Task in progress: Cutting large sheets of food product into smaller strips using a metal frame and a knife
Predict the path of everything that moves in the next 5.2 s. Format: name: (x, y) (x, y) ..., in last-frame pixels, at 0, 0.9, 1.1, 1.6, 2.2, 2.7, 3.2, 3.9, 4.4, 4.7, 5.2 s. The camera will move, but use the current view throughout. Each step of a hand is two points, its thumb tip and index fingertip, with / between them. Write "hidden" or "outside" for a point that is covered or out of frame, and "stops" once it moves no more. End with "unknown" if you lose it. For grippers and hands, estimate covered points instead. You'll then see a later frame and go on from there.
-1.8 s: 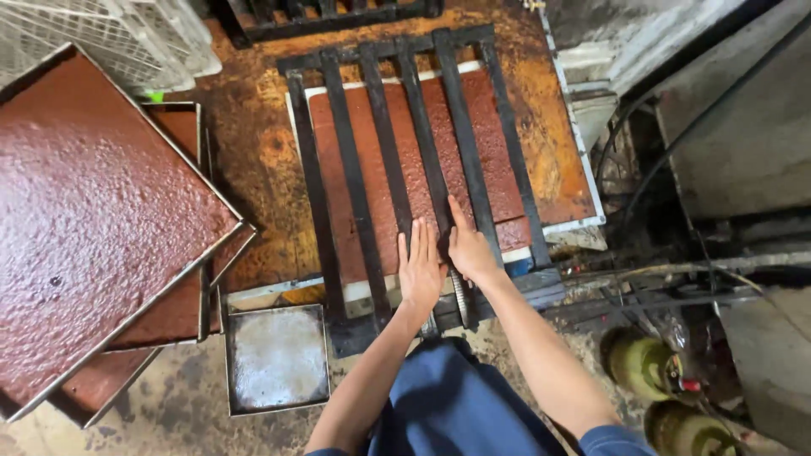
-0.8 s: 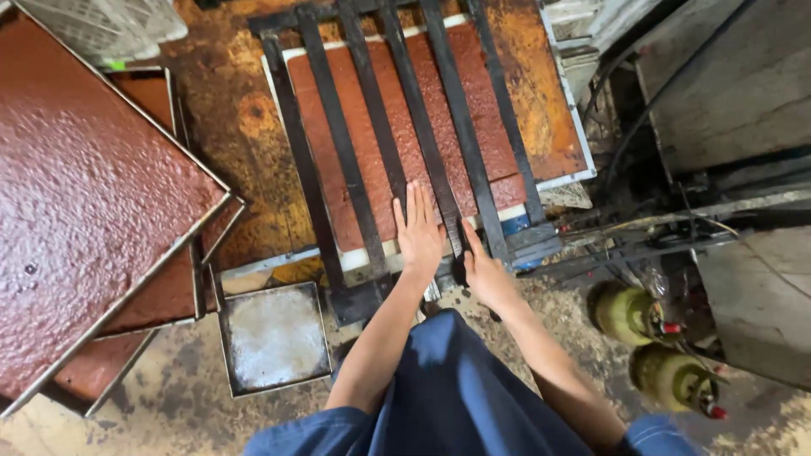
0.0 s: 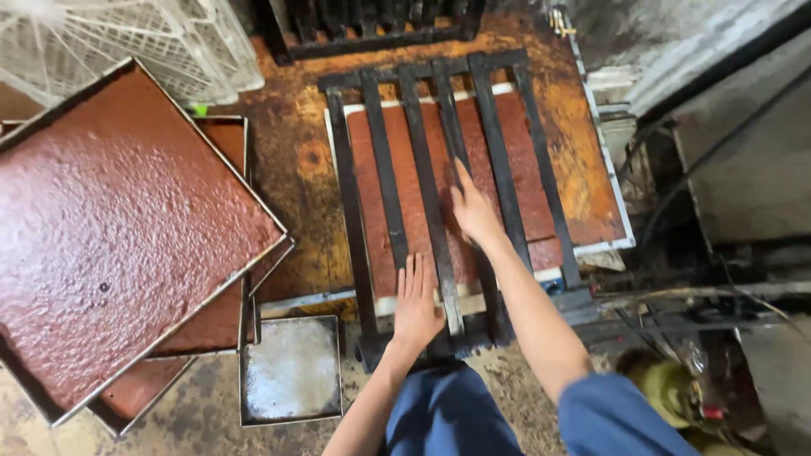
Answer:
long knife with black handle: (454, 152) (429, 166) (433, 199) (450, 285) (480, 314) (387, 135) (380, 145) (403, 281) (426, 355) (505, 340) (661, 291)
black slatted metal cutting frame: (454, 196) (440, 199) (443, 201) (444, 200) (446, 198) (441, 197) (438, 200) (446, 206) (451, 202) (458, 204) (501, 213)
left hand: (437, 309)/(430, 259) (435, 296)/(425, 257) (435, 292)/(425, 253) (439, 285)/(426, 247) (441, 293)/(429, 250) (402, 313)/(389, 263) (399, 306)/(387, 261) (400, 292)/(390, 254) (402, 291)/(391, 252) (427, 321)/(429, 280) (515, 343)/(592, 311)
right hand: (452, 191)/(453, 165) (432, 192)/(430, 162) (436, 226)/(433, 194) (447, 316)/(445, 279) (476, 362)/(476, 317) (383, 149)/(383, 125) (384, 172)/(384, 140) (404, 317)/(402, 276) (433, 409)/(428, 363) (506, 403)/(524, 357) (627, 316)/(629, 311)

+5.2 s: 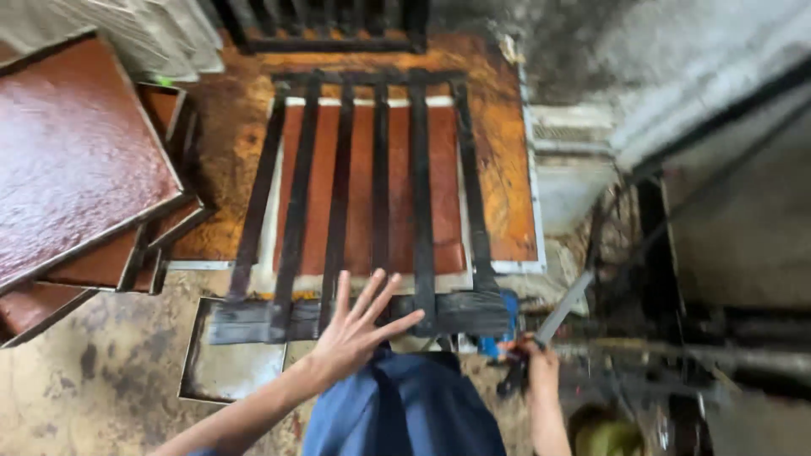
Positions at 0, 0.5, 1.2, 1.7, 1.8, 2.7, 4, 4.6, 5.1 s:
long knife with black handle: (553, 322) (476, 242) (461, 234) (452, 224) (443, 224) (422, 229) (322, 267) (349, 262) (284, 219)
black slatted metal cutting frame: (361, 203) outside (374, 27) stops
left hand: (359, 334)/(422, 310) outside (426, 291)/(420, 239) (432, 270)/(426, 233) (428, 272)/(418, 237) (371, 279)/(342, 247) (292, 253)/(279, 243) (289, 251)/(275, 243) (294, 218)/(279, 208)
right hand: (515, 342)/(520, 338) (464, 279)/(463, 275) (457, 278)/(470, 272) (449, 268)/(460, 257) (447, 267)/(459, 258) (428, 285)/(423, 273) (344, 298)/(359, 294) (374, 295)/(389, 288) (317, 250)/(307, 228)

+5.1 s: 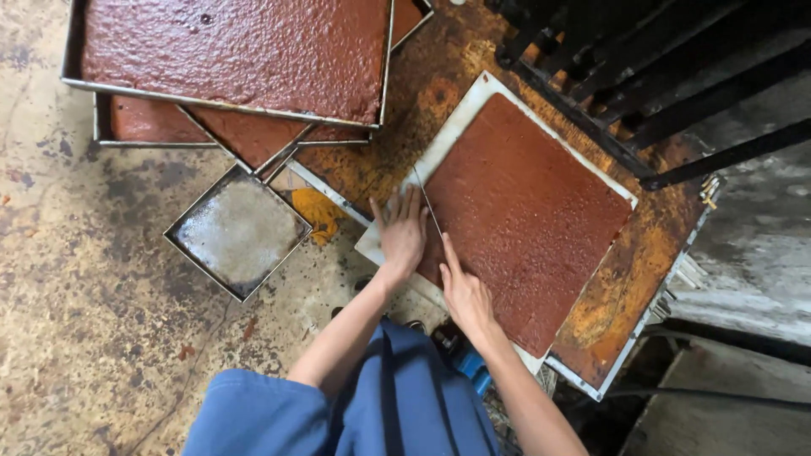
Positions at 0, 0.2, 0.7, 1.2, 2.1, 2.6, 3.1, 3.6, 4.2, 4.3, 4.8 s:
long knife with black handle: (432, 213) (426, 199) (434, 214) (440, 251) (450, 289) (475, 343) (453, 177) (441, 160) (463, 216) (465, 233) (481, 286)
left hand: (428, 206)/(419, 185) (426, 206)/(418, 185) (431, 225)/(424, 203) (431, 237)/(428, 215) (436, 244)/(428, 227) (437, 247)/(425, 224) (438, 177)/(430, 160) (441, 180)/(433, 159) (465, 237)/(457, 211) (463, 236)/(458, 211) (468, 268)/(459, 250)
right hand: (445, 266)/(447, 236) (436, 248)/(432, 214) (439, 268)/(438, 234) (448, 309)/(448, 274) (453, 350)/(455, 315) (487, 402)/(487, 365) (464, 238)/(463, 206) (452, 214)/(450, 176) (472, 278)/(471, 241) (475, 290)/(475, 254) (486, 335)/(486, 300)

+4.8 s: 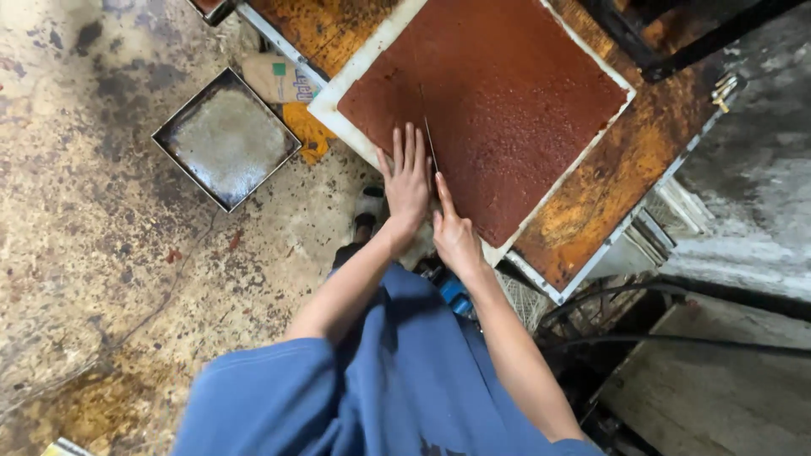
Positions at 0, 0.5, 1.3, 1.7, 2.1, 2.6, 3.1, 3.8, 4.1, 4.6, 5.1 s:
long knife with black handle: (433, 155) (437, 194) (450, 58) outside outside (453, 70) (465, 157) (473, 230) (473, 258) (501, 199) outside
left hand: (428, 146)/(418, 120) (428, 152)/(419, 126) (426, 51)/(414, 13) (434, 7)/outside (432, 12)/outside (451, 106)/(445, 73) (454, 148)/(450, 114) (457, 169)/(456, 142) (458, 167)/(458, 142) (473, 165)/(468, 139) outside
right hand: (436, 211)/(438, 170) (438, 255)/(442, 218) (451, 122)/(455, 86) (440, 46)/(442, 6) (438, 60)/(447, 14) (453, 134)/(461, 95) (464, 214)/(473, 175) (473, 280)/(476, 244) (476, 308)/(480, 276) (478, 248)/(503, 228) (466, 15)/outside

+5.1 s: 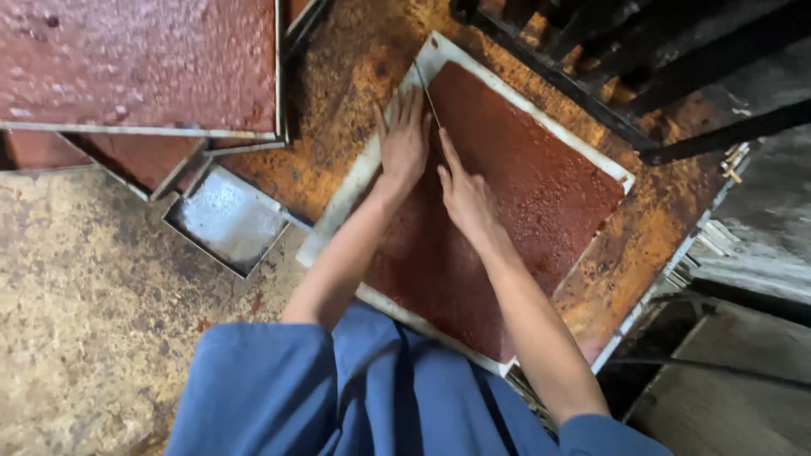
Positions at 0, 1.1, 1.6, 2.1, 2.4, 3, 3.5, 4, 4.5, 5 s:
long knife with black handle: (431, 104) (458, 193) (493, 310) (499, 333) (500, 343) (509, 369) (536, 350) (506, 204) (447, 65) (461, 106)
left hand: (432, 121)/(419, 93) (460, 219)/(451, 191) (480, 279)/(474, 256) (489, 315)/(486, 297) (492, 326)/(489, 307) (492, 328)/(491, 311) (463, 308)/(461, 288) (416, 164)/(416, 137) (445, 92)/(438, 67) (447, 96)/(441, 71)
right hand: (442, 177)/(440, 138) (466, 252)/(471, 215) (498, 355)/(497, 320) (506, 387)/(505, 353) (512, 399)/(510, 365) (511, 421)/(513, 390) (508, 394)/(529, 371) (498, 250)/(501, 243) (455, 120)/(450, 80) (473, 156)/(473, 117)

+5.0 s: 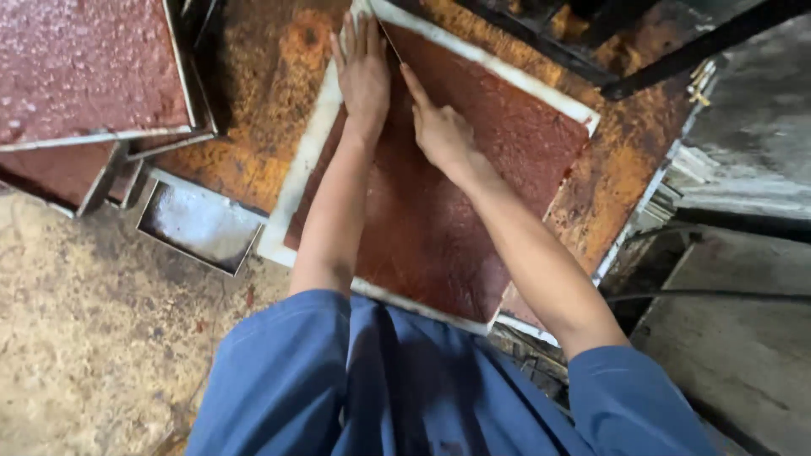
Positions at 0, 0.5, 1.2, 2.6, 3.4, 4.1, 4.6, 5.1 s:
long knife with black handle: (392, 46) (426, 120) (482, 233) (517, 231) (418, 25) (464, 117) (495, 199) (499, 201)
left hand: (382, 37)/(370, 7) (435, 155)/(426, 121) (484, 244)/(474, 222) (446, 240)/(436, 211) (434, 75)/(418, 41) (466, 147)/(454, 114) (490, 198)/(475, 165) (498, 224)/(489, 195)
right hand: (415, 101)/(408, 56) (447, 180)/(444, 139) (495, 285)/(489, 255) (489, 283)/(501, 282) (436, 97)/(428, 54) (482, 181)/(480, 142) (508, 246)/(507, 212) (508, 257)/(508, 225)

